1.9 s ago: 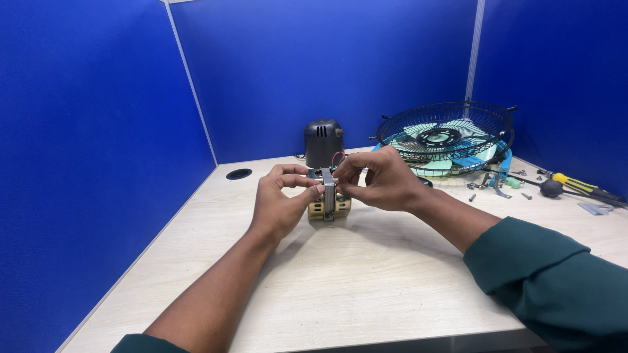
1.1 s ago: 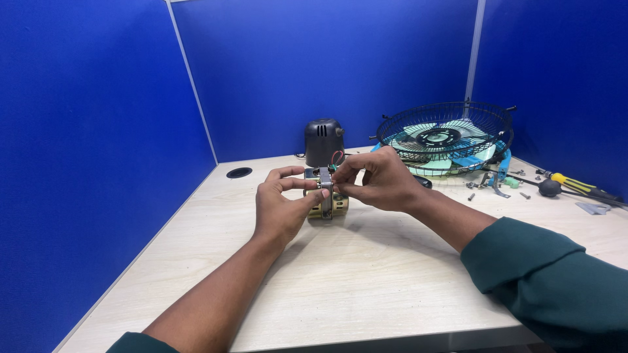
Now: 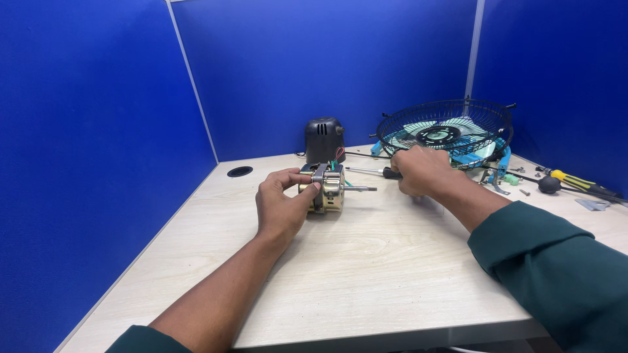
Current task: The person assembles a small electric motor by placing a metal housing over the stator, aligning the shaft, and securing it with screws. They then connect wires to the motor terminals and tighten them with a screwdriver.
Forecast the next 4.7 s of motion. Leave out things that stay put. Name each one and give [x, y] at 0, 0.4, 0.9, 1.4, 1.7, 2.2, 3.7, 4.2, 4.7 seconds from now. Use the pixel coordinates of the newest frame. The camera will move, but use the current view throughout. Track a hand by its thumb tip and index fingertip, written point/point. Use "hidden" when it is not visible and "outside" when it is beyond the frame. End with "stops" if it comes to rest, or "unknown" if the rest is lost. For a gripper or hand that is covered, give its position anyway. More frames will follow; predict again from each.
black-handled screwdriver: [391, 174] [390, 175] [391, 176] [380, 160] [392, 165] [388, 170] [385, 175] stops
left hand: [316, 187]/[313, 185] [321, 189]/[316, 186] [333, 191]/[314, 185] [324, 184]/[309, 183] [324, 185]/[309, 183] [324, 185]/[309, 183] [320, 179]/[305, 182] stops
right hand: [410, 185]/[398, 174] [416, 181]/[413, 178] [411, 184]/[411, 178] [397, 155]/[395, 161] [411, 156]/[408, 163] [407, 162]/[403, 167] [402, 179]/[397, 174] stops

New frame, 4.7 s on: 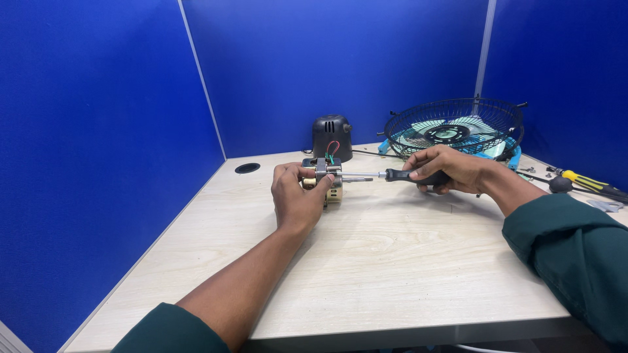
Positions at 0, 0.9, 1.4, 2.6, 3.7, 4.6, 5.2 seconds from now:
right hand: [411, 174]/[404, 175] [411, 172]/[403, 173] [414, 172]/[406, 172] [414, 157]/[405, 167] [419, 166]/[414, 168] [413, 153]/[409, 169] [413, 150]/[409, 163]

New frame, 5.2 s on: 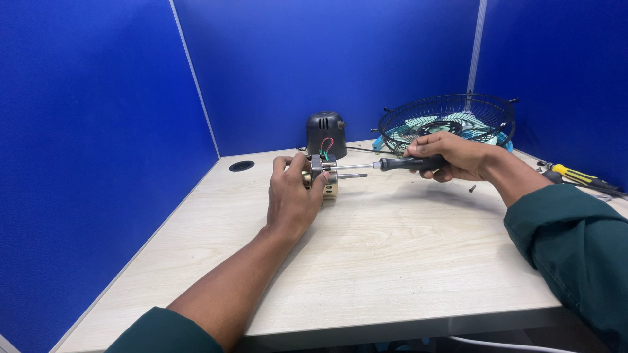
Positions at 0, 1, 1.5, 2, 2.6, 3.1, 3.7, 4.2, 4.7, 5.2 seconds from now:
right hand: [409, 146]/[405, 160] [410, 143]/[408, 163] [411, 156]/[407, 157] [410, 150]/[407, 155] [414, 146]/[408, 161] [412, 153]/[408, 164] [409, 154]/[412, 177] [415, 164]/[408, 167] [411, 165]/[406, 169] [410, 157]/[411, 172]

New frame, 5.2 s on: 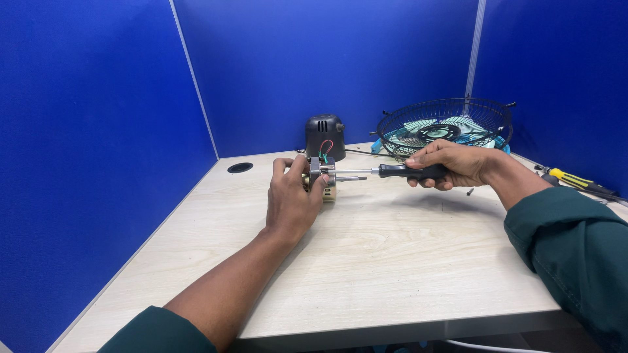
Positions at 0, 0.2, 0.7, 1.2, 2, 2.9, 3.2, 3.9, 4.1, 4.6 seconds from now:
black-handled screwdriver: [388, 171] [388, 171] [388, 170] [386, 171] [387, 171] [383, 174] [383, 178] [410, 192] stops
small metal screw: [470, 191] [470, 191] [470, 191] [470, 191] [470, 191] hidden hidden hidden hidden [422, 176]
left hand: [326, 178]/[311, 172] [325, 178]/[311, 173] [325, 179]/[309, 173] [325, 179]/[310, 172] [325, 179]/[311, 172] [328, 181]/[307, 176] [328, 180]/[307, 176] [340, 191]/[288, 158] [340, 189]/[294, 158] [324, 171]/[301, 165]
right hand: [409, 159]/[410, 174] [409, 164]/[408, 176] [406, 162]/[411, 180] [407, 165]/[404, 175] [404, 162]/[411, 179] [391, 178]/[391, 174] [392, 192]/[393, 174] [469, 195]/[456, 188] [466, 193]/[455, 190] [429, 174]/[422, 172]

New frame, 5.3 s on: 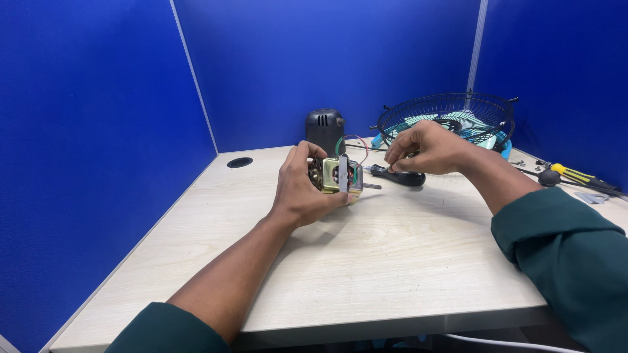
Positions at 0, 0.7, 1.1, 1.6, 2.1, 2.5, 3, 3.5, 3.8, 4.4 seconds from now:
small brass electric motor: [337, 178] [335, 188] stops
small metal screw: [389, 169] [357, 163] [351, 165] [347, 163] [347, 164] [346, 163] [341, 163] hidden hidden hidden
left hand: [348, 198]/[323, 159] [343, 211]/[322, 178] [340, 174]/[321, 166] [334, 174]/[324, 168] stops
right hand: [396, 167]/[391, 165] [365, 163]/[364, 163] [357, 166]/[353, 166] [359, 166]/[349, 163] [357, 165]/[350, 161] [356, 163]/[348, 160] [352, 163]/[343, 160] [345, 164]/[343, 160] [347, 162]/[344, 158] [467, 169]/[460, 163]

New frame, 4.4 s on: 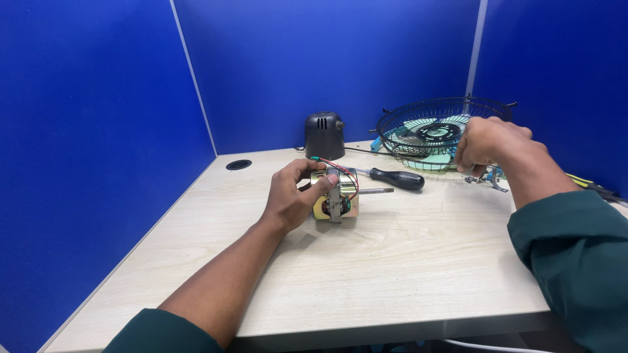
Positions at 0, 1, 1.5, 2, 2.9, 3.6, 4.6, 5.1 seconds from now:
left hand: [334, 178]/[325, 171] [333, 178]/[323, 170] [314, 174]/[324, 168] [312, 164]/[322, 164] [327, 163]/[326, 156] [317, 168]/[318, 173] [328, 162]/[322, 177] [340, 176]/[327, 179]
right hand: [465, 174]/[459, 167] [443, 189]/[438, 180] [439, 190]/[435, 182] [380, 148]/[377, 146] [328, 157]/[326, 157] [341, 157]/[336, 153] [349, 165]/[345, 159] [356, 164]/[350, 161]

